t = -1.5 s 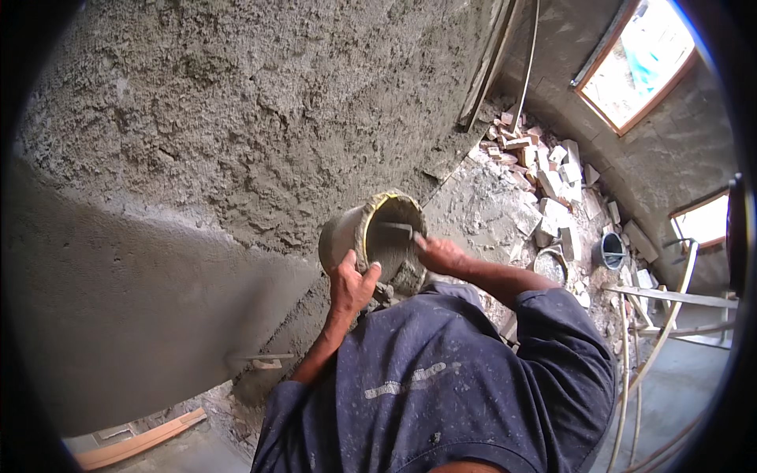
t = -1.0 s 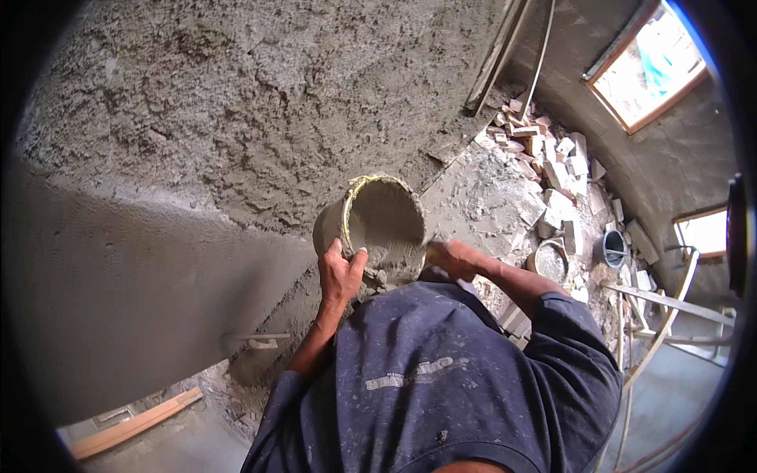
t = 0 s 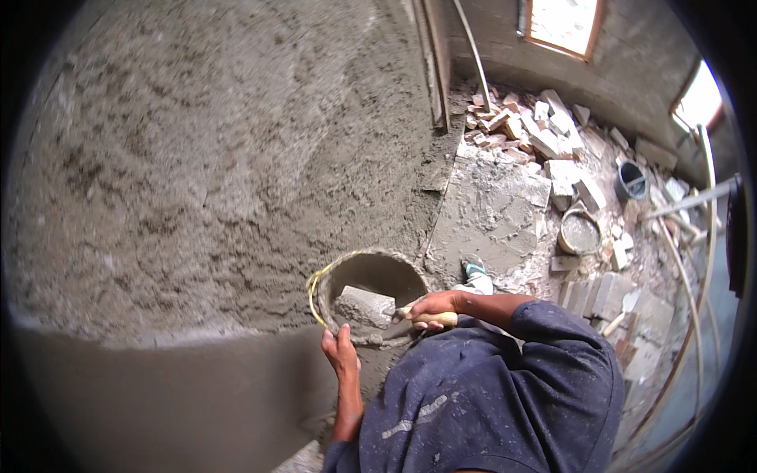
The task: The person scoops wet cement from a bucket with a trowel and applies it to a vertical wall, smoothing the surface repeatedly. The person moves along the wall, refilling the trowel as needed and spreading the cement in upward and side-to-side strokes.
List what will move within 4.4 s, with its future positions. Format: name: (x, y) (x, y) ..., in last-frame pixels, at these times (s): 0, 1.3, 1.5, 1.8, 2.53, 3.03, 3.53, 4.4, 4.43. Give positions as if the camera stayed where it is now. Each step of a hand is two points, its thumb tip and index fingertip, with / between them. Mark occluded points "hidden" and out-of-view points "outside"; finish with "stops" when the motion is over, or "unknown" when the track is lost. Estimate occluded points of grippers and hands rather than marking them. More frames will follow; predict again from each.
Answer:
grey cement-coated bucket with yellow handle: (370, 298) (373, 316) (384, 291) (385, 294) (375, 290) (373, 281) (369, 298) (369, 324) (370, 321)
square-bladed trowel with wooden handle: (390, 312) (409, 299) (397, 282) (392, 278) (406, 275) (412, 315) (444, 244) (411, 312) (420, 310)
left hand: (343, 327)/(342, 325) (351, 332)/(347, 326) (364, 313)/(357, 307) (353, 310)/(345, 296) (348, 306)/(338, 286) (372, 299)/(365, 299) (338, 322)/(337, 320) (345, 347)/(339, 342) (346, 342)/(340, 337)
right hand: (410, 316)/(402, 323) (429, 314)/(423, 304) (415, 303)/(411, 300) (423, 298)/(409, 288) (426, 292)/(413, 273) (412, 312)/(406, 315) (458, 263)/(445, 256) (418, 328)/(407, 317) (424, 321)/(416, 312)

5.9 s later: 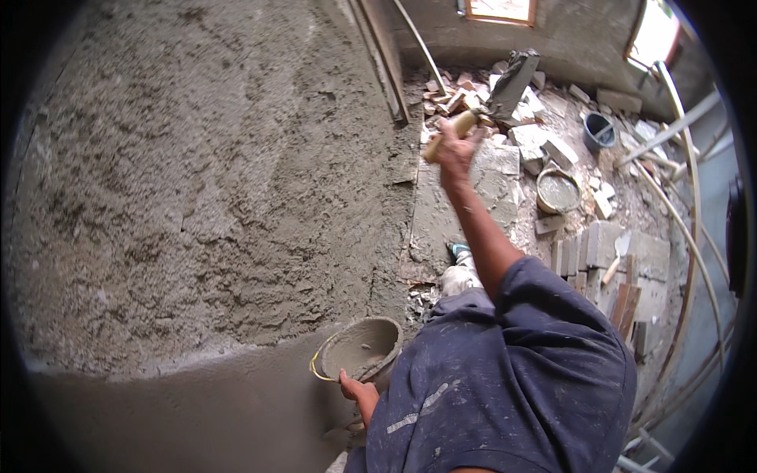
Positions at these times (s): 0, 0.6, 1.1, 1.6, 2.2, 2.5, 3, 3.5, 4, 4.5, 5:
grey cement-coated bucket with yellow handle: (361, 351) (374, 329) (401, 313) (413, 312) (412, 295) (412, 295) (413, 296) (424, 295) (422, 295) stops
square-bladed trowel with wooden handle: (490, 104) (391, 286) (491, 232) (508, 188) (429, 261) (440, 248) (455, 254) (459, 273) (451, 277) (460, 277) (413, 258)
left hand: (341, 370)/(346, 369) (354, 342)/(355, 346) (383, 327)/(384, 333) (398, 322)/(398, 331) (400, 295)/(400, 304) (402, 295)/(402, 303) (405, 299)/(404, 307) (423, 295)/(417, 306) (422, 295)/(417, 307) (422, 293)/(417, 305) (411, 306)/(410, 313)
right hand: (439, 123)/(456, 120) (405, 314)/(406, 301) (492, 257)/(498, 248) (508, 205)/(515, 201) (444, 263)/(447, 264) (454, 260)/(456, 259) (464, 269)/(467, 263) (475, 277)/(477, 275) (462, 289)/(465, 284) (468, 284)/(469, 280) (432, 270)/(429, 261)

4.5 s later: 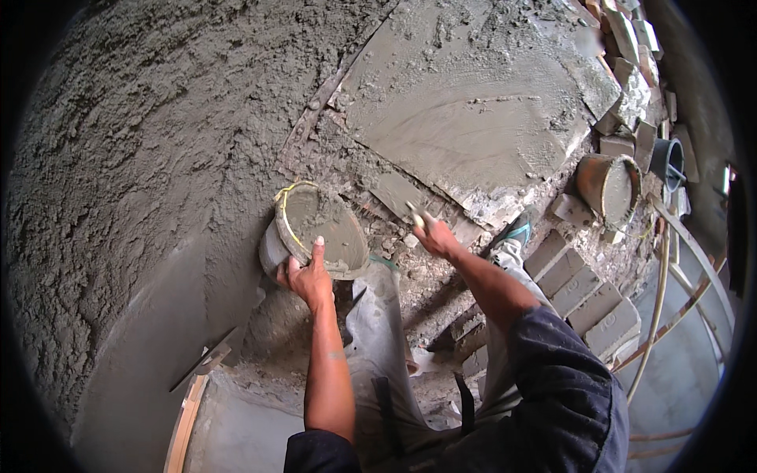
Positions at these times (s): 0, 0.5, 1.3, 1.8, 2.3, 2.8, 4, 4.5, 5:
grey cement-coated bucket with yellow handle: (315, 234) (307, 243) outside hidden (198, 471) outside hidden hidden hidden
square-bladed trowel with wooden handle: (405, 203) (325, 152) (509, 419) hidden hidden hidden hidden hidden outside
left hand: (321, 241)/(303, 251) (288, 266)/(285, 268) outside unknown
right hand: (414, 229)/(418, 214) (360, 204)/(361, 173) (544, 427)/(546, 397) unknown

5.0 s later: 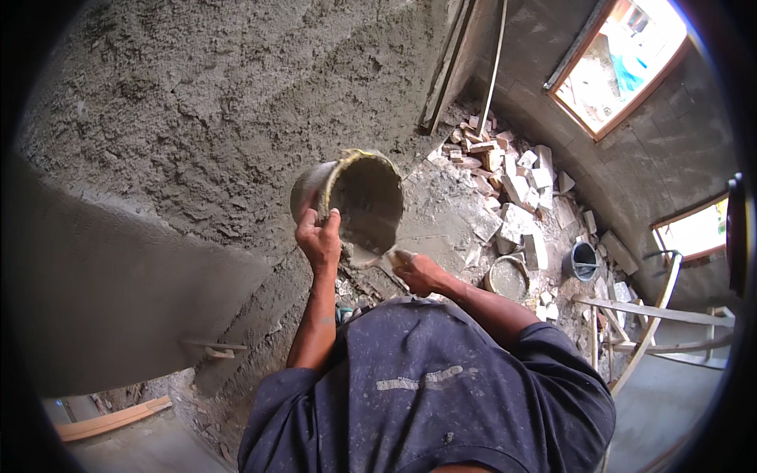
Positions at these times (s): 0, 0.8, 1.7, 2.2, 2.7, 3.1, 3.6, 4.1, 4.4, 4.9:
grey cement-coated bucket with yellow handle: (351, 208) (352, 205) (236, 309) (292, 246) (315, 214) (266, 266) (291, 274) (417, 253) (480, 227) (465, 204)
square-bladed trowel with wooden handle: (394, 257) (367, 216) (310, 117) (340, 247) (315, 240) (452, 148) (329, 251) (470, 314) (474, 329) (507, 332)
left hand: (330, 214)/(326, 211) (315, 212)/(313, 218) (213, 321)/(215, 321) (262, 247)/(258, 241) (282, 212)/(274, 218) (233, 270)/(238, 271) (274, 273)/(270, 278) (409, 242)/(395, 244) (468, 215)/(461, 216) (458, 211)/(449, 222)
right hand: (401, 268)/(398, 252) (385, 245)/(376, 241) (307, 156)/(319, 138) (350, 269)/(346, 256) (327, 250)/(323, 258) (414, 172)/(425, 169) (328, 267)/(336, 255) (448, 322)/(448, 325) (456, 336)/(454, 339) (488, 327)/(489, 337)

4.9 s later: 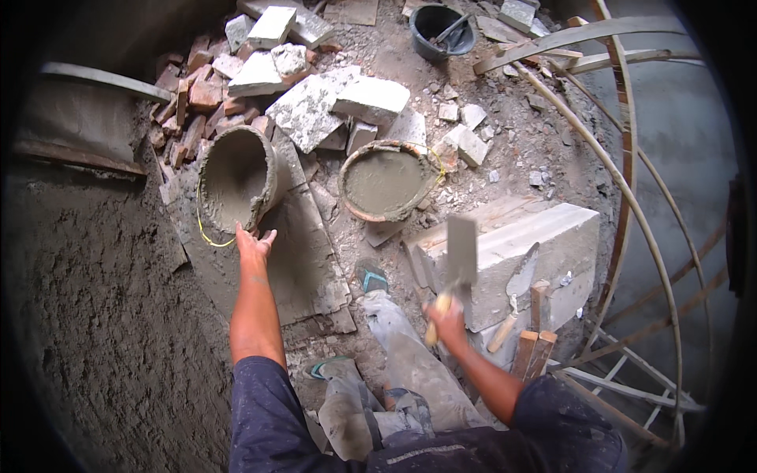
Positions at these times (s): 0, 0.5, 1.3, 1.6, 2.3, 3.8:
grey cement-coated bucket with yellow handle: (240, 181) (263, 195) (291, 395) (328, 426) (341, 425) (341, 425)
square-bladed trowel with wooden handle: (455, 271) (443, 138) (407, 137) (394, 137) (400, 145) (198, 244)
orange cement bucket with yellow handle: (386, 182) (386, 182) (378, 185) (373, 195) (371, 199) (218, 355)
left hand: (236, 220)/(252, 227) (243, 247)/(242, 246) (299, 409)/(305, 415) (333, 433)/(340, 437) (352, 422)/(366, 419) (355, 433)/(345, 433)
right hand: (425, 304)/(440, 301) (429, 166)/(434, 164) (403, 171)/(407, 170) (398, 173)/(405, 170) (402, 183)/(408, 183) (225, 271)/(230, 256)

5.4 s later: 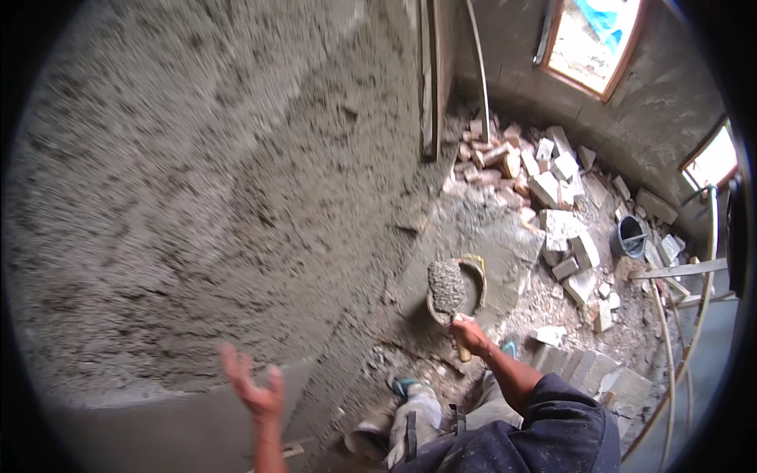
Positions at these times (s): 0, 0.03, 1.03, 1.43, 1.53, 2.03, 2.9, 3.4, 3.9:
square-bladed trowel with wooden handle: (450, 302) (446, 297) (300, 106) (418, 71) (409, 70) (383, 49) (458, 248) (451, 298) (450, 287)
left hand: (284, 377)/(257, 364) (244, 363)/(215, 349) (87, 142)/(64, 111) (86, 129)/(66, 97) (85, 131)/(66, 98) (86, 140)/(63, 109) (73, 146)/(51, 118) unknown
right hand: (456, 327)/(455, 327) (450, 321)/(448, 322) (302, 127)/(310, 124) (415, 76)/(406, 82) (409, 72)/(400, 78) (392, 39)/(384, 46) (462, 275)/(468, 262) (452, 306)/(457, 310) (451, 308)/(451, 308)

